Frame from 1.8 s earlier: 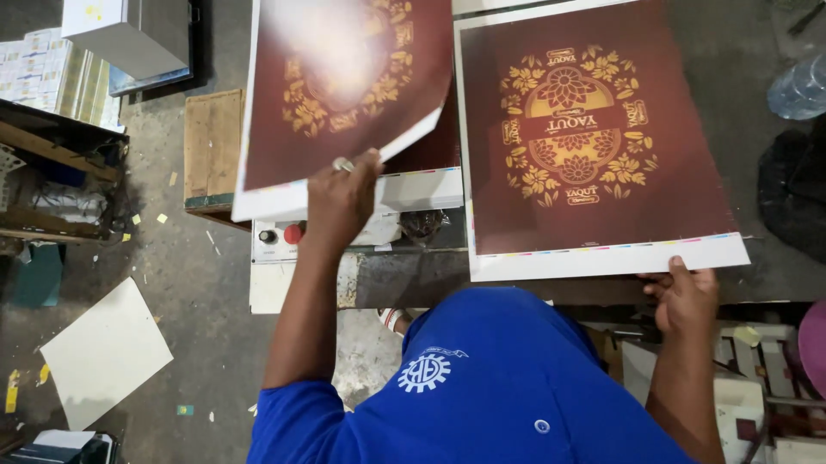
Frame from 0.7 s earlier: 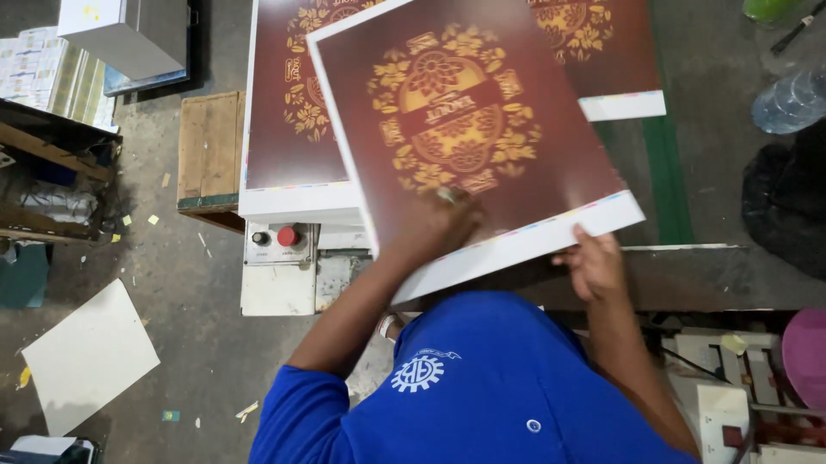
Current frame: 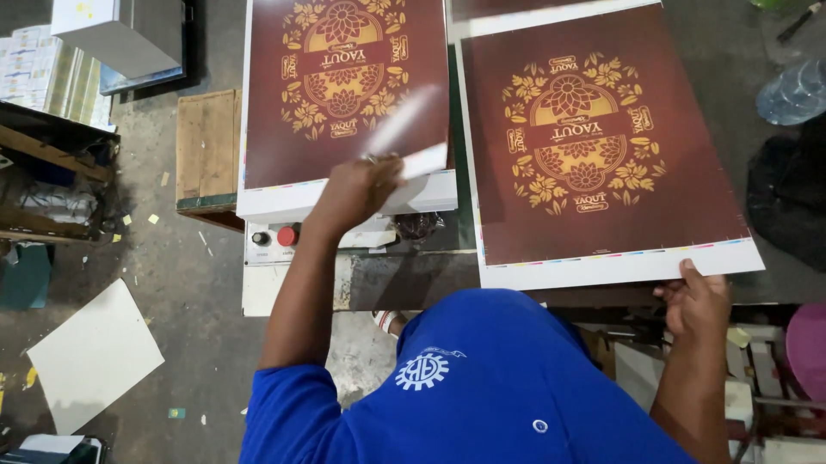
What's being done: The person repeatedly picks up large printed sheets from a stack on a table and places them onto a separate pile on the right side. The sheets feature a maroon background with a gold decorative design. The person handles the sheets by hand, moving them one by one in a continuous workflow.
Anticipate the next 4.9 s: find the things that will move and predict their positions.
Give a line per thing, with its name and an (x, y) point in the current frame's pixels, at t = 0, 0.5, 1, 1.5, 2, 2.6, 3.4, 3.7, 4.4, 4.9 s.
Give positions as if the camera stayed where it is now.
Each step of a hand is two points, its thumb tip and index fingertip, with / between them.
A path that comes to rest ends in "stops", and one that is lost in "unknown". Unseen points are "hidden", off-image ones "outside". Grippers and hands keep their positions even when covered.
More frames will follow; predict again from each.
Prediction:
maroon and gold printed sheet: (581, 133) (554, 92) outside outside outside outside outside hidden hidden hidden
maroon and gold printed sheet: (345, 64) (338, 80) (313, 130) (450, 119) (570, 128) (546, 92) outside outside outside hidden
maroon and gold printed sheet: hidden hidden (144, 129) (144, 129) (144, 129) (278, 50) (305, 95) (372, 101) (562, 116) (539, 29)
maroon and gold printed sheet: hidden hidden hidden hidden hidden hidden (181, 99) (181, 99) (283, 45) (300, 39)
left hand: (401, 181)/(398, 165) (396, 187)/(396, 175) (493, 245)/(482, 236) (416, 200)/(412, 189) (402, 207)/(390, 179) (364, 158)/(359, 162) (493, 232)/(490, 208) (447, 215)/(445, 193) (359, 177)/(359, 175) (364, 187)/(364, 172)
right hand: (684, 260)/(689, 250) (643, 206)/(643, 200) (527, 247)/(517, 230) (618, 211)/(624, 197) (701, 246)/(711, 229) (655, 202)/(662, 192) (510, 223)/(502, 206) (569, 211)/(566, 207) (665, 252)/(670, 242) (625, 153)/(616, 154)

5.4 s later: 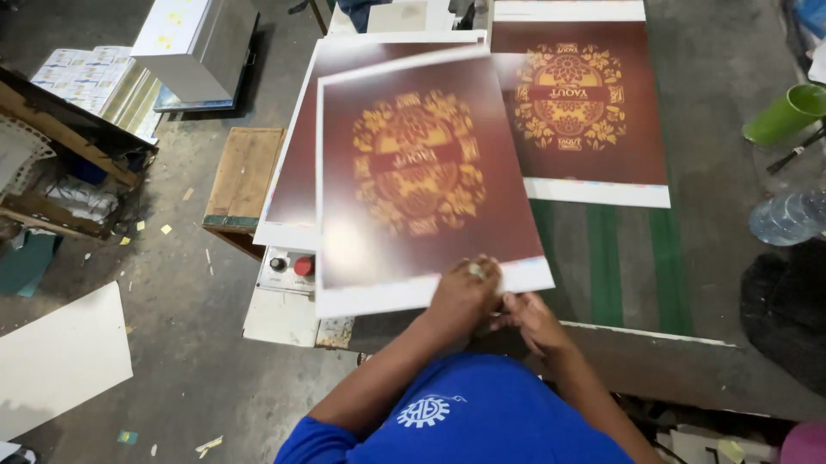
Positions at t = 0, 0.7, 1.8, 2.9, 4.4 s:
maroon and gold printed sheet: (418, 161) (567, 185) (571, 95) (571, 95) hidden
maroon and gold printed sheet: (299, 155) (299, 155) (395, 144) (576, 216) (587, 54)
maroon and gold printed sheet: hidden hidden hidden (386, 130) (526, 181)
left hand: (498, 291)/(497, 267) (404, 255)/(397, 223) (435, 264)/(434, 251) (400, 239)/(398, 226) (423, 257)/(414, 217)
right hand: (511, 294)/(499, 285) (672, 318)/(679, 304) (564, 273)/(577, 259) (673, 354)/(677, 349) (621, 301)/(623, 295)

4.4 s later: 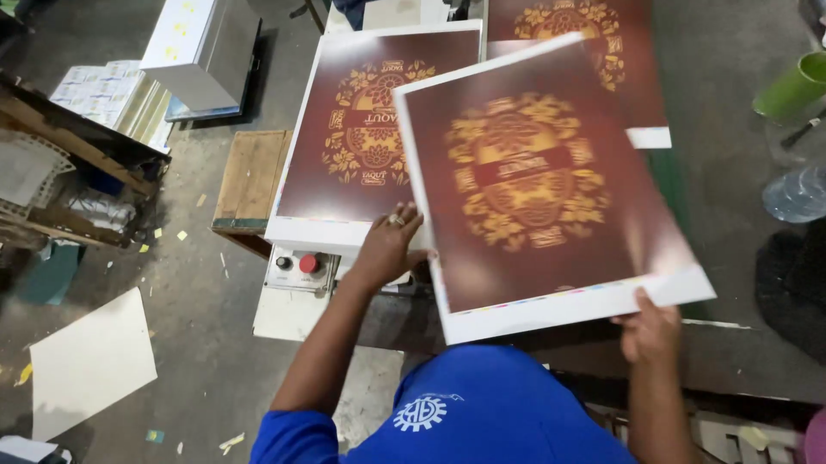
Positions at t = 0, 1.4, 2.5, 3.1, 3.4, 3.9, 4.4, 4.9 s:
maroon and gold printed sheet: (527, 170) (517, 100) (517, 100) hidden hidden hidden hidden hidden
maroon and gold printed sheet: (374, 122) (410, 167) (572, 212) (551, 141) (500, 56) stops
maroon and gold printed sheet: hidden (297, 148) (375, 126) (380, 131) (363, 128) (427, 174) (562, 193) (552, 174)
maroon and gold printed sheet: hidden hidden hidden hidden (444, 225) (444, 225) (371, 135) (382, 141)
left hand: (431, 254)/(420, 215) (477, 289)/(474, 267) (392, 217)/(393, 212) (402, 246)/(398, 243) (380, 229)/(384, 215) (473, 274)/(468, 255) (390, 240)/(390, 226) (382, 231)/(380, 222)
right hand: (637, 290)/(639, 283) (524, 304)/(519, 289) (706, 342)/(712, 331) (654, 231)/(651, 229) (619, 267)/(626, 256) (569, 274)/(567, 263) (685, 324)/(689, 309) (641, 304)/(647, 295)

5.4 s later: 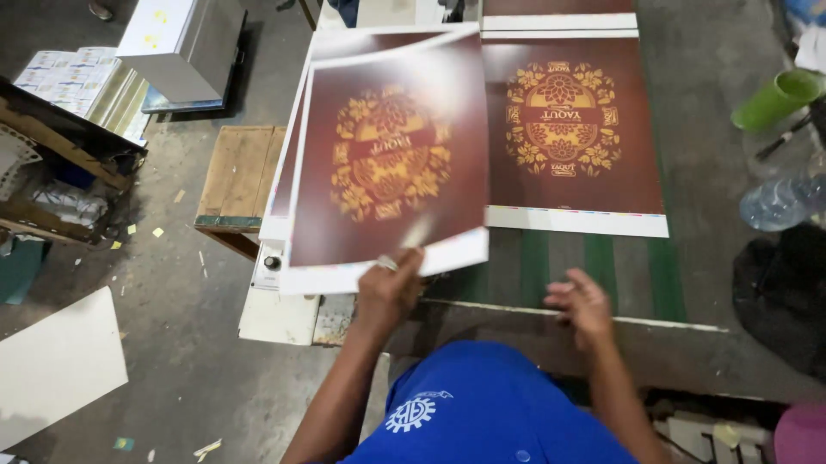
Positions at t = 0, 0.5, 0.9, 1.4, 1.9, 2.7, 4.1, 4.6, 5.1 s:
maroon and gold printed sheet: (391, 152) (467, 178) (568, 197) (569, 199) (565, 133) (565, 133) (565, 133) hidden hidden
maroon and gold printed sheet: (284, 168) (284, 168) (284, 168) (380, 128) (391, 156) (530, 193) (545, 98) stops
maroon and gold printed sheet: hidden hidden hidden (446, 208) (446, 208) (446, 208) (367, 120) (459, 176) (584, 210)
maroon and gold printed sheet: hidden hidden hidden hidden hidden hidden hidden (321, 145) (366, 124)
left hand: (413, 273)/(420, 253) (459, 271)/(455, 255) (418, 250)/(402, 211) (390, 221)/(387, 220) (407, 265)/(407, 251) (412, 256)/(397, 217) (379, 238)/(381, 221) (470, 269)/(465, 255) (390, 233)/(389, 223)
right hand: (568, 285)/(572, 271) (556, 292)/(558, 278) (653, 328)/(659, 317) (636, 317)/(643, 307) (604, 276)/(603, 266) (649, 303)/(657, 293) (605, 257)/(615, 248) (574, 279)/(575, 269) (684, 343)/(686, 338)

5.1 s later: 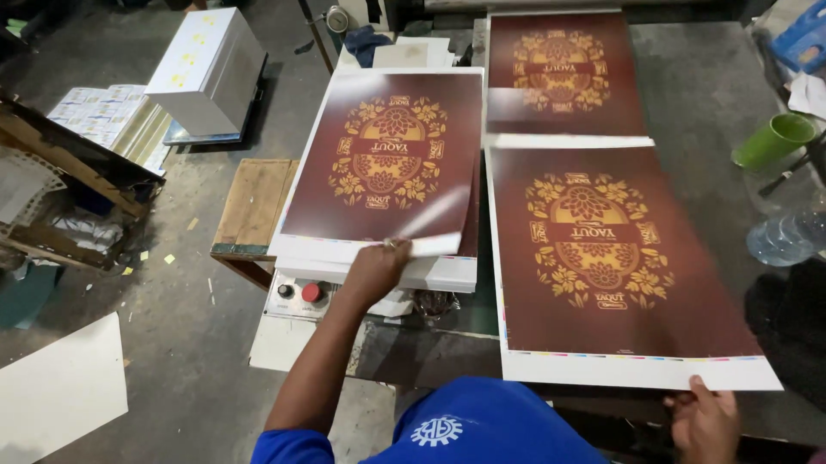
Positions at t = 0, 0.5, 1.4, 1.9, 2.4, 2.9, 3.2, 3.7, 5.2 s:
maroon and gold printed sheet: (594, 238) (582, 200) (558, 106) (558, 106) hidden hidden hidden hidden hidden
maroon and gold printed sheet: (388, 152) (405, 150) (453, 201) (575, 221) (595, 215) (602, 158) (602, 158) (602, 158) hidden
maroon and gold printed sheet: hidden hidden (327, 165) (327, 165) (397, 155) (403, 165) (440, 182) (483, 191) (569, 117)
maroon and gold printed sheet: hidden hidden hidden hidden hidden hidden (376, 165) (376, 165) (409, 138)
left hand: (404, 256)/(403, 246) (420, 277)/(415, 262) (499, 314)/(497, 292) (417, 273)/(410, 243) (410, 269)/(409, 263) (406, 278)/(408, 263) (501, 317)/(505, 292) (456, 278)/(454, 235) (385, 240)/(385, 232)
right hand: (695, 376)/(698, 371) (645, 326)/(653, 317) (546, 305)/(541, 297) (683, 349)/(688, 343) (665, 345)/(672, 334) (624, 291)/(636, 286) (521, 329)/(513, 305) (563, 328)/(557, 319) (640, 249)/(643, 242)

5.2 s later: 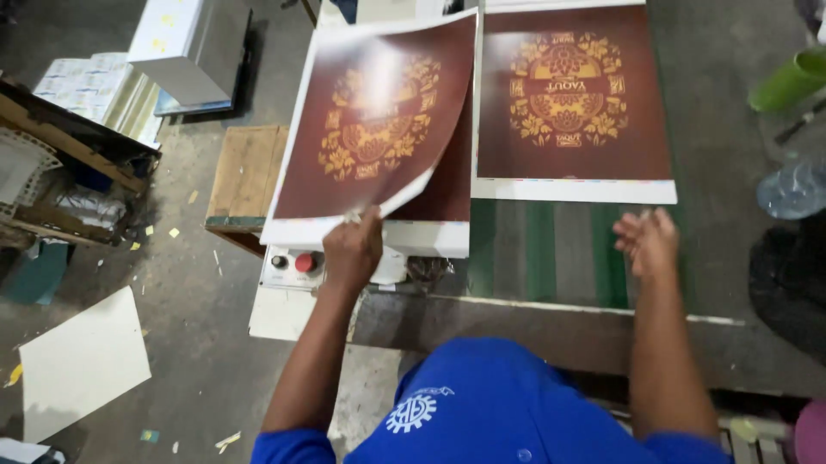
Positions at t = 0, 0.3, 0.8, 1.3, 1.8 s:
maroon and gold printed sheet: (378, 113) (427, 150) (556, 158) (587, 195) (568, 112)
maroon and gold printed sheet: (445, 193) (445, 193) (445, 193) (374, 123) (392, 139)
left hand: (378, 218)/(377, 210) (486, 278)/(488, 259) (412, 244)/(403, 202) (370, 209)/(369, 212) (408, 248)/(408, 238)
right hand: (648, 214)/(652, 206) (520, 294)/(517, 264) (651, 296)/(655, 282) (664, 334)/(670, 323) (628, 228)/(621, 231)

